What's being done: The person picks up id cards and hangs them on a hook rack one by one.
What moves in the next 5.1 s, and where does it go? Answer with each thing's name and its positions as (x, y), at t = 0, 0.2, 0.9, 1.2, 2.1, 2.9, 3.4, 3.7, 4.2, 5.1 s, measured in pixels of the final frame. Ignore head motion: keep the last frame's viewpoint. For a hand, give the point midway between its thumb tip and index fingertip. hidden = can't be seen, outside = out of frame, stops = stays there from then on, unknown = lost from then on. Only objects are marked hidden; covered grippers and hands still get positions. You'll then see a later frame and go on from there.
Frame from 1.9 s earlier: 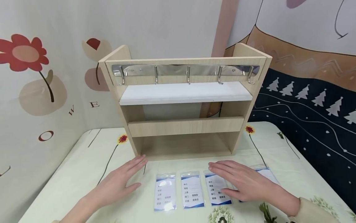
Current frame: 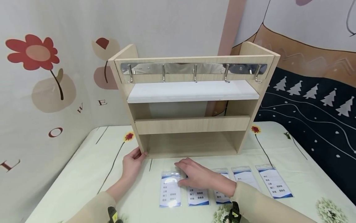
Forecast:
blue and white ID card in clear sleeve: (170, 189) (170, 189) (170, 189) (170, 189) (171, 184) (172, 163) (172, 153) (171, 149) (172, 144) (172, 132)
right hand: (171, 174) (172, 174) (171, 179) (171, 179) (171, 171) (171, 152) (172, 144) (172, 142) (174, 136) (175, 124)

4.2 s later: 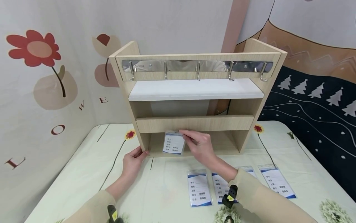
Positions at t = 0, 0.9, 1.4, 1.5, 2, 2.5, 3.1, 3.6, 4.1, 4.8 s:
blue and white ID card in clear sleeve: (174, 143) (174, 131) (172, 128) (172, 128) (171, 122) (169, 116) (164, 109) (154, 107) (140, 106) (133, 101)
right hand: (176, 135) (176, 123) (176, 120) (175, 120) (175, 114) (172, 105) (166, 96) (155, 93) (140, 91) (133, 87)

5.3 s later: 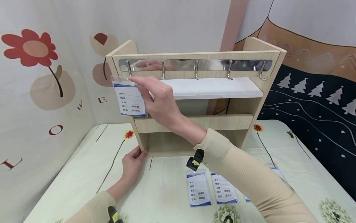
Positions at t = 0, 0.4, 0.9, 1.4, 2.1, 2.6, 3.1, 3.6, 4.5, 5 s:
right hand: (128, 83) (129, 81) (129, 80) (131, 80) (137, 86) (157, 106) (177, 133) (184, 154) (193, 165) (193, 171)

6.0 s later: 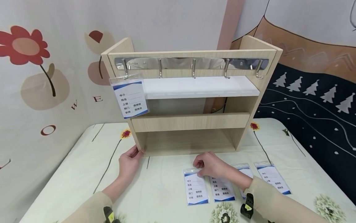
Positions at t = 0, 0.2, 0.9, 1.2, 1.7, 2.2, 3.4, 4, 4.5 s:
blue and white ID card in clear sleeve: (196, 186) (196, 187) (196, 187) (196, 187) (196, 187) (196, 186) (192, 177) stops
right hand: (191, 172) (191, 172) (192, 174) (191, 174) (191, 173) (191, 172) (189, 162) stops

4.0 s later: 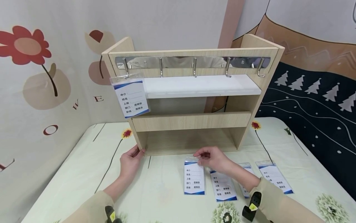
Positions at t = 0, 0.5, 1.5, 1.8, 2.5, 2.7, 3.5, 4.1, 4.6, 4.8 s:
blue and white ID card in clear sleeve: (194, 176) (193, 174) (186, 149) (184, 144) (182, 133) (180, 130) (170, 114) (164, 106) (160, 97) (159, 95)
right hand: (192, 160) (191, 159) (184, 136) (183, 132) (181, 119) (179, 116) (170, 99) (166, 90) (162, 80) (161, 79)

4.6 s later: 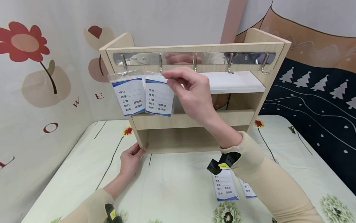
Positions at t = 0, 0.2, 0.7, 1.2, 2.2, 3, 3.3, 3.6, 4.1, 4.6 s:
right hand: (161, 77) (160, 76) (159, 73) (159, 71) (163, 71) (188, 106) (201, 119) (208, 130) (212, 143) (218, 156)

